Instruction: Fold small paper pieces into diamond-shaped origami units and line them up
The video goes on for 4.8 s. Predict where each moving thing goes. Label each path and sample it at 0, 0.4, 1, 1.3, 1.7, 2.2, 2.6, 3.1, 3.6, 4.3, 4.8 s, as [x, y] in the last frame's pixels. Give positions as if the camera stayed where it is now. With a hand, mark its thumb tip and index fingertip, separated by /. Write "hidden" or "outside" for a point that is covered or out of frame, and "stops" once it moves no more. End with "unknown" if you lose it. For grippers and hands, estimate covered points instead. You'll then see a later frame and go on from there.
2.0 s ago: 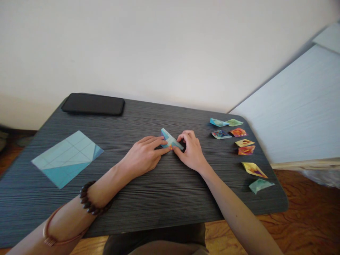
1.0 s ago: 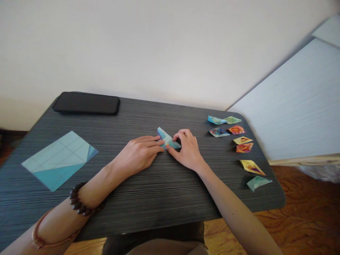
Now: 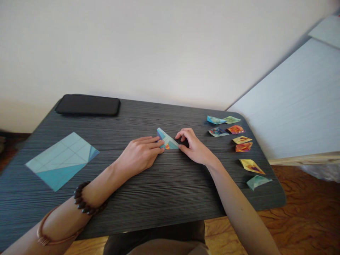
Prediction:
blue patterned origami paper: [167, 141] [167, 140] [166, 142] [165, 144] [164, 145] [164, 145] [165, 145] [164, 147] [164, 150] stops
left hand: [158, 152]/[164, 152] [158, 153]/[164, 153] [162, 153]/[168, 152] [159, 145]/[162, 135] [160, 146]/[160, 140] [159, 146]/[163, 137] [159, 146]/[164, 138] [159, 145]/[163, 142] [159, 148]/[155, 147] [152, 147]/[157, 144] [150, 150]/[159, 147]
right hand: [183, 147]/[177, 140] [174, 148]/[173, 140] [170, 148]/[169, 137] [169, 148]/[168, 138] [169, 148]/[167, 138] [170, 148]/[168, 141] [169, 148]/[168, 140] [168, 149]/[169, 143] [169, 148]/[169, 145] [173, 147]/[166, 144] [175, 148]/[166, 146]

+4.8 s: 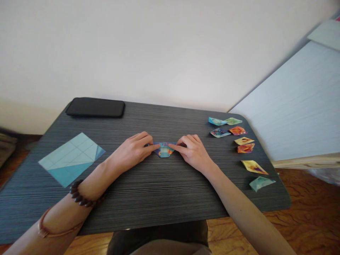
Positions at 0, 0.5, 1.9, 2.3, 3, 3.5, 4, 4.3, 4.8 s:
left hand: [153, 150]/[162, 147] [153, 152]/[159, 149] [152, 151]/[159, 148] [157, 153]/[161, 151] [156, 154]/[161, 151] [163, 148]/[161, 149] [159, 147]/[164, 146] [153, 148]/[163, 147] [146, 148]/[163, 147]
right hand: [177, 148]/[168, 146] [176, 152]/[169, 147] [179, 145]/[176, 142] [169, 145]/[170, 144] [183, 144]/[177, 140] [170, 147]/[173, 147] stops

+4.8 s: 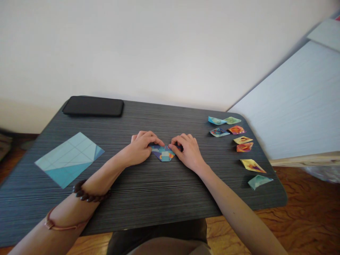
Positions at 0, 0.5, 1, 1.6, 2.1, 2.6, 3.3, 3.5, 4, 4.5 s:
blue patterned origami paper: [165, 152] [165, 152] [166, 151] [166, 147] [167, 139] [165, 143] stops
left hand: [146, 148]/[163, 147] [160, 149]/[163, 141] [161, 147]/[164, 143] [163, 144]/[163, 138] [158, 145]/[163, 143] [157, 149]/[158, 149] [156, 147]/[158, 148] [157, 144]/[156, 146] [156, 144]/[149, 146] [161, 148]/[160, 145]

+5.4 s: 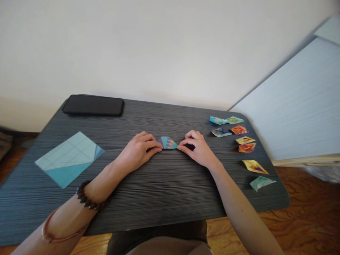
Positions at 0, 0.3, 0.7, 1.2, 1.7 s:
left hand: [161, 149]/[162, 149] [160, 146]/[158, 147] [158, 144]/[155, 144] [155, 144]/[156, 144] [155, 144]/[156, 144]
right hand: [179, 148]/[179, 148] [178, 145]/[179, 146] [179, 145]/[180, 147] [179, 145]/[179, 140] [164, 147]/[168, 138]

